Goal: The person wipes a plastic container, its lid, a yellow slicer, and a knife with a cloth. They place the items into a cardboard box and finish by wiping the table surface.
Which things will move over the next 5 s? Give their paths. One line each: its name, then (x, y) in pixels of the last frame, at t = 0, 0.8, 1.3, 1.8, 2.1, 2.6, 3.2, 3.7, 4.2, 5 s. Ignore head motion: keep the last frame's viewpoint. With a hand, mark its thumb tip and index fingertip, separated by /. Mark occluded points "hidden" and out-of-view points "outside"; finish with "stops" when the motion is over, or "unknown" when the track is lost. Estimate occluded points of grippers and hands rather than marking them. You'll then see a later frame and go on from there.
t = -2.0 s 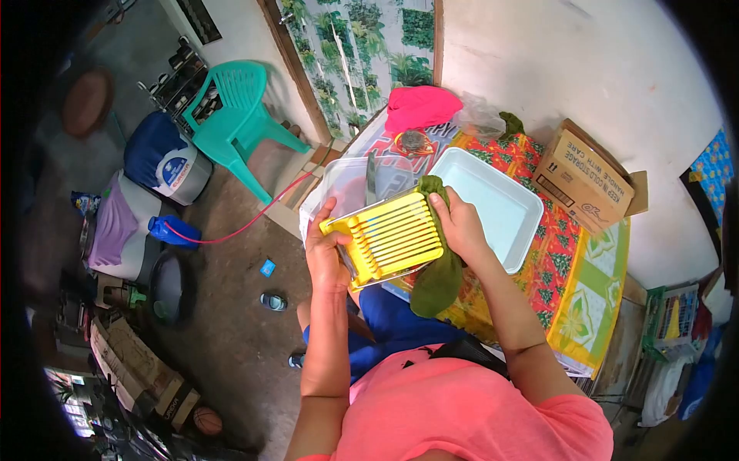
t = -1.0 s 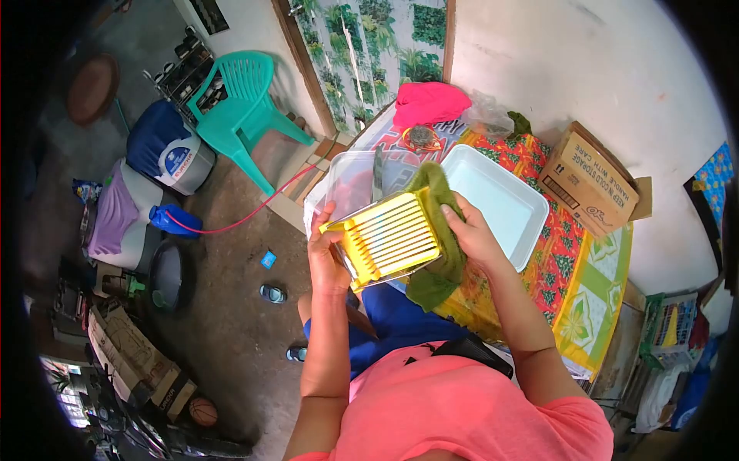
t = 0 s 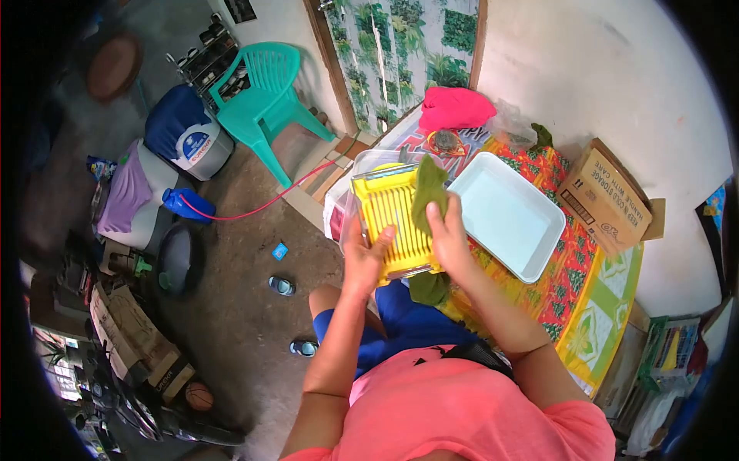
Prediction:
yellow slicer: (394, 221) (381, 220) (395, 231) (393, 211) (398, 219) (407, 227) (408, 247) (406, 257) (418, 244) (420, 241)
green cloth: (428, 202) (425, 212) (453, 245) (423, 224) (417, 248) (448, 250) (421, 228) (417, 231) (467, 213) (448, 221)
left hand: (390, 226)/(374, 205) (352, 206)/(354, 195) (356, 215)/(375, 195) (375, 225)/(384, 196) (366, 211)/(376, 197) (377, 214)/(381, 197) (429, 260)/(402, 217) (430, 257)/(407, 219) (426, 253)/(404, 222) (431, 248)/(410, 218)
right hand: (432, 203)/(436, 193) (424, 223)/(431, 215) (461, 261)/(455, 230) (414, 267)/(407, 238) (405, 293)/(392, 271) (410, 286)/(405, 277) (444, 229)/(436, 224) (437, 239)/(432, 228) (477, 193)/(471, 192) (453, 197)/(437, 178)

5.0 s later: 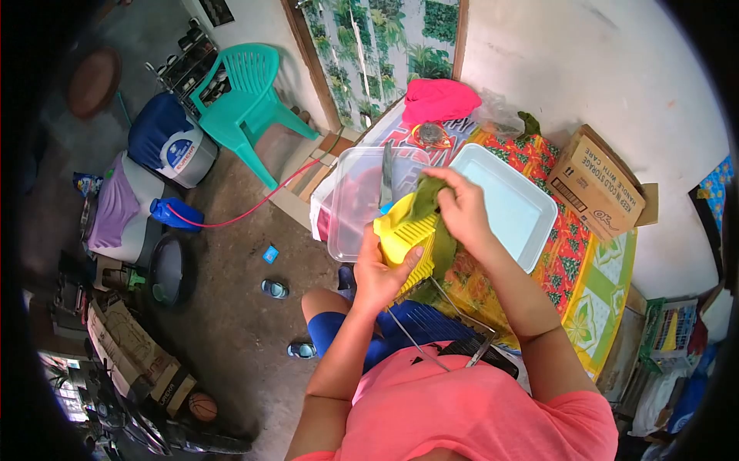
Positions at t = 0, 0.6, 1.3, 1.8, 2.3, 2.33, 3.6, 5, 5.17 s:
yellow slicer: (409, 242) (408, 239) (414, 228) (422, 224) (432, 211) (432, 210) (440, 228) (417, 210) (415, 207)
green cloth: (436, 219) (393, 194) (439, 167) (435, 243) (467, 207) (468, 204) (451, 180) (448, 226) (438, 226)
left hand: (420, 249)/(397, 219) (413, 235)/(384, 201) (391, 195)/(391, 181) (394, 194)/(402, 188) (383, 181)/(378, 181) (384, 180)/(377, 178) (413, 204)/(438, 176) (383, 188)/(425, 164) (376, 187)/(421, 161)
right hand: (441, 194)/(423, 175) (411, 188)/(396, 156) (431, 199)/(434, 171) (454, 255)/(448, 250) (468, 197)/(448, 190) (468, 194)/(448, 189) (447, 205)/(452, 201) (455, 252)/(457, 243) (452, 242)/(453, 230)

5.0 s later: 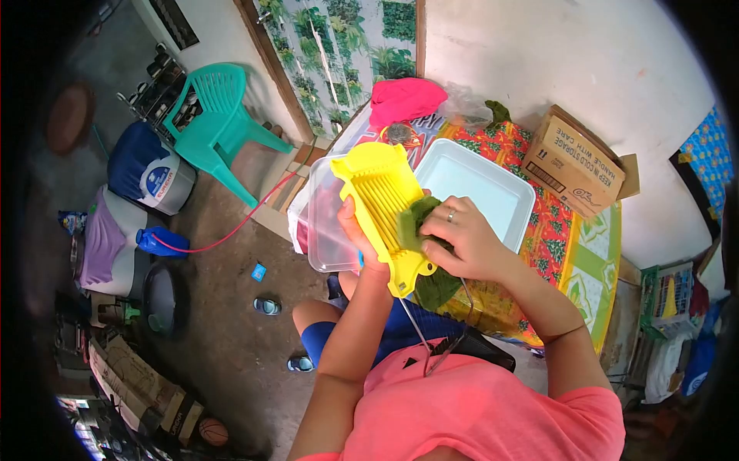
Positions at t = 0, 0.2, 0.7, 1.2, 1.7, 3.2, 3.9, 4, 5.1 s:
yellow slicer: (385, 213) (382, 210) (392, 215) (393, 217) (391, 218) (392, 233) (415, 253) (417, 254) (410, 217)
green cloth: (418, 225) (407, 226) (443, 276) (440, 280) (428, 278) (406, 163) (449, 227) (454, 232) (508, 205)
left hand: (348, 196)/(388, 166) (340, 195)/(384, 164) (351, 212)/(399, 167) (355, 209)/(398, 172) (354, 209)/(399, 178) (345, 215)/(379, 184) (375, 229)/(409, 209) (377, 229)/(411, 211) (356, 195)/(395, 163)
right hand: (428, 250)/(430, 241) (423, 241)/(423, 229) (446, 245)/(441, 239) (433, 248)/(424, 238) (428, 267)/(420, 253) (422, 215)/(412, 177) (448, 194)/(432, 172) (451, 196)/(431, 178) (525, 179)/(509, 155)

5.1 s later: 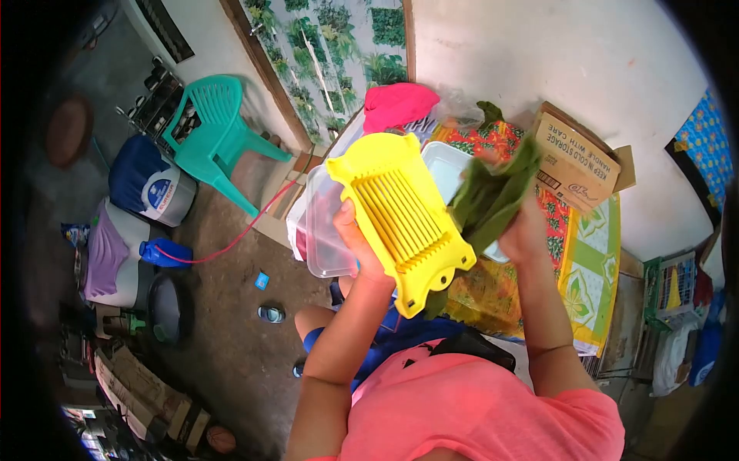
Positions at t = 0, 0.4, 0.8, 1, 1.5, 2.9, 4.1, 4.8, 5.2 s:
yellow slicer: (398, 219) (385, 195) (372, 176) (365, 167) (428, 219) (446, 229) (330, 211) (339, 204) (341, 209)
green cloth: (491, 202) (448, 229) (441, 287) (441, 287) (441, 287) (410, 220) (508, 225) (552, 115) (471, 198)
white plastic tray: (450, 175) (450, 175) (450, 175) (450, 175) (450, 175) (450, 175) (450, 175) (450, 175) (467, 195)
left hand: (345, 200)/(383, 168) (339, 184)/(384, 146) (330, 172)/(339, 143) (315, 166)/(303, 140) (447, 273)/(361, 215) (410, 265)/(378, 223) (321, 230)/(303, 223) (380, 222)/(369, 211) (410, 186)/(400, 167)
right hand: (511, 176)/(494, 153) (461, 239)/(454, 228) (477, 250)/(475, 231) (446, 272)/(451, 228) (512, 235)/(459, 215) (406, 275)/(391, 240) (571, 155)/(558, 149) (622, 66)/(596, 53) (465, 205)/(486, 184)

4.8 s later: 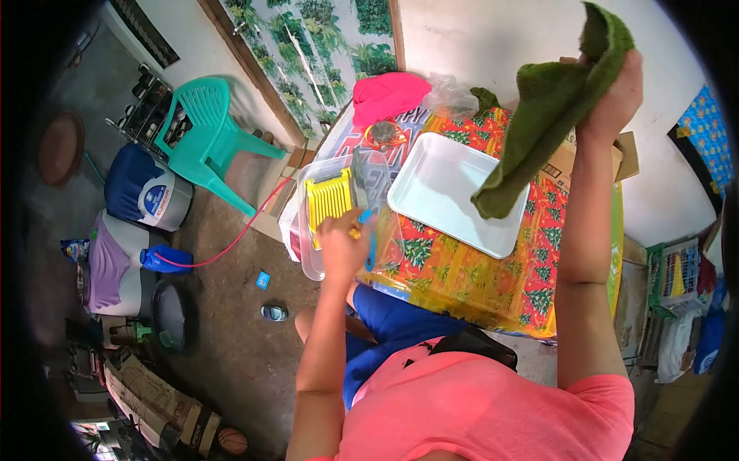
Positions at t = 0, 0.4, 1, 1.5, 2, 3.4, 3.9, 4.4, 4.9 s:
green cloth: (552, 106) (466, 193) (433, 208) (422, 187) (485, 238) (435, 178) (470, 179) (445, 184) (433, 203)
white plastic tray: (453, 192) (461, 192) (470, 196) (474, 197) (484, 197) (459, 129) (456, 162) (431, 130) (395, 167)
left hand: (371, 224)/(359, 213) (402, 183)/(391, 162) (406, 187)/(404, 172) (407, 185)/(406, 176) (428, 183)/(414, 153) (414, 174)/(397, 158) (388, 175)/(371, 158) (321, 206)/(343, 163) (327, 180)/(325, 164)
right hand: (629, 53)/(599, 38) (462, 199)/(483, 175) (446, 232)/(443, 213) (418, 212)/(416, 201) (492, 273)/(493, 255) (437, 232)/(434, 205) (482, 208)/(479, 191) (459, 206)/(455, 199) (447, 221)/(444, 208)

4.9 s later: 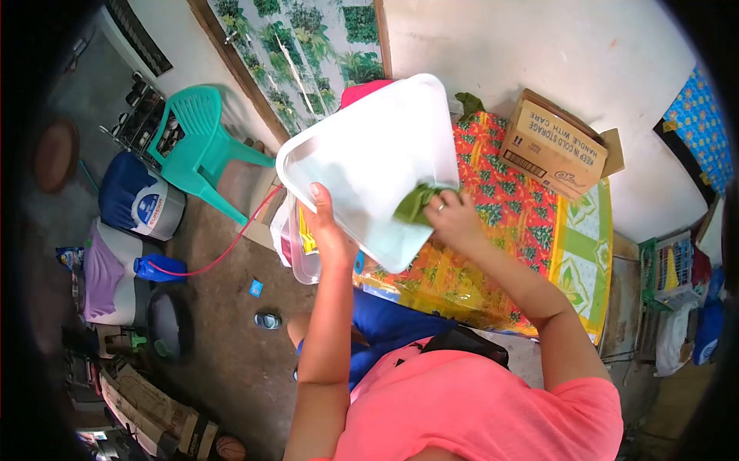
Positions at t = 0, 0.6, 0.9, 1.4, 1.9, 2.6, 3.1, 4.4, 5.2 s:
green cloth: (417, 204) (442, 191) (477, 144) (375, 205) (400, 177) (475, 240) (445, 265) (372, 168) (446, 186)
white plastic tray: (375, 167) (358, 170) (372, 176) (419, 203) (462, 247) (377, 191) (406, 155) (442, 197) (368, 167)
left hand: (314, 183)/(312, 169) (295, 190)/(294, 178) (303, 195)/(311, 178) (358, 201)/(333, 178) (414, 215)/(414, 186) (305, 169)/(296, 162) (338, 178)/(318, 165) (357, 180)/(360, 160) (302, 158)/(286, 145)
right hand: (433, 222)/(430, 210) (465, 205)/(460, 190) (484, 189)/(489, 160) (388, 236)/(377, 222) (454, 177)/(431, 151) (455, 204)/(440, 202) (445, 222)/(426, 212) (378, 200)/(379, 170) (469, 192)/(475, 192)

